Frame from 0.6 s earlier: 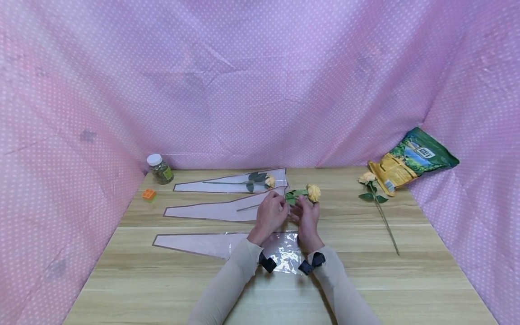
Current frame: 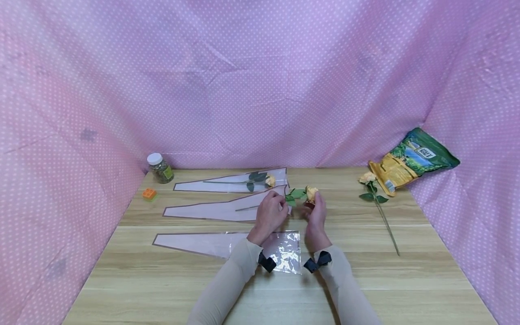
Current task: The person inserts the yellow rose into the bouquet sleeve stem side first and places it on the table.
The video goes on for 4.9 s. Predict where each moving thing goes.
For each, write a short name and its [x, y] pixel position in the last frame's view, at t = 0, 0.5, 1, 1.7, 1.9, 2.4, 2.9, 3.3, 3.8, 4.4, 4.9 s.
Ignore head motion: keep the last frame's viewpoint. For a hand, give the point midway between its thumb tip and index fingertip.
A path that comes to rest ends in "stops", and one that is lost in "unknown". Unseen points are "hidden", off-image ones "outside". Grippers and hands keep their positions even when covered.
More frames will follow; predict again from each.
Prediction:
yellow rose: [292, 198] [292, 198] [289, 198] [291, 198] [290, 198] [283, 200] stops
left hand: [284, 208] [285, 208] [285, 206] [288, 205] [287, 204] [275, 194] [277, 203] stops
right hand: [313, 193] [315, 191] [310, 193] [304, 195] stops

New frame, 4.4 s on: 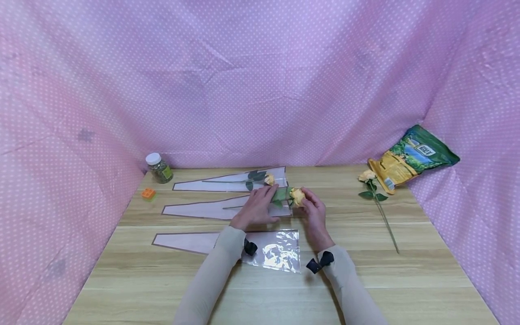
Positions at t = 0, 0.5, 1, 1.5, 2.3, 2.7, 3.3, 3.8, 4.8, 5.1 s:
yellow rose: [279, 200] [279, 198] [278, 198] [278, 199] [275, 199] [275, 200] [267, 202] [269, 202] [267, 202] [264, 202]
left hand: [278, 203] [279, 203] [281, 203] [278, 202] [277, 202] [278, 203] [257, 207] [256, 205] [259, 205] [261, 204]
right hand: [301, 195] [300, 195] [298, 196] [299, 198] [292, 201] [292, 202] [292, 201] [294, 201] [291, 200] [289, 200]

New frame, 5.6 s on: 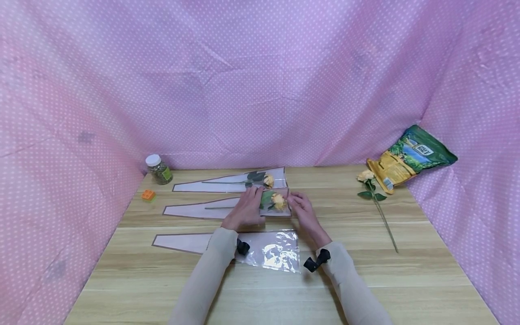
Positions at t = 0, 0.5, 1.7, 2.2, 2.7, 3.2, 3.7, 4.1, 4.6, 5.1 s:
yellow rose: [263, 203] [263, 203] [258, 203] [257, 202] [255, 203] [252, 204] stops
left hand: [262, 204] [263, 204] [260, 202] [261, 204] [259, 205] [254, 204] [253, 204] [252, 202] [249, 216] [257, 247]
right hand: [286, 199] [283, 199] [279, 205] [282, 205] [283, 204] [285, 207] [286, 205] [290, 204] [303, 209] [293, 237]

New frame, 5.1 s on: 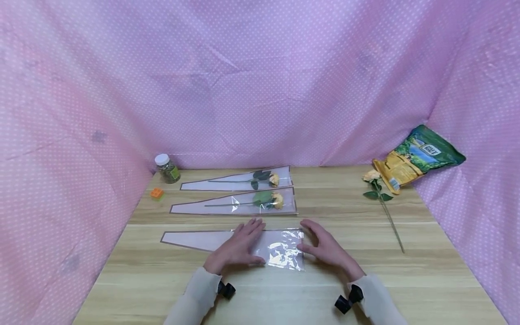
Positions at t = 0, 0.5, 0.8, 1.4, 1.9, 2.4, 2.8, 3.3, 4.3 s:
right hand: [298, 236] [296, 252] [296, 252] [298, 243] [297, 237] [302, 223] [304, 218] [300, 214] [287, 216]

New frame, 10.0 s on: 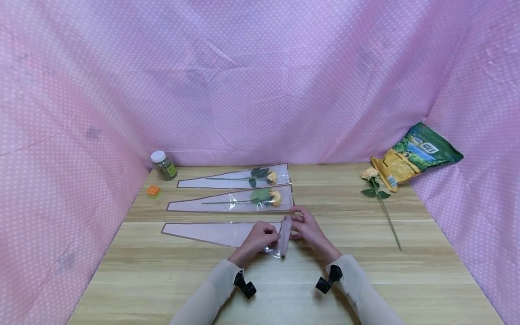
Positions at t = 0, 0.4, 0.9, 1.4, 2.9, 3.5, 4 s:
right hand: [288, 217] [290, 222] [294, 226] [293, 226] [381, 196] [389, 202] [385, 206]

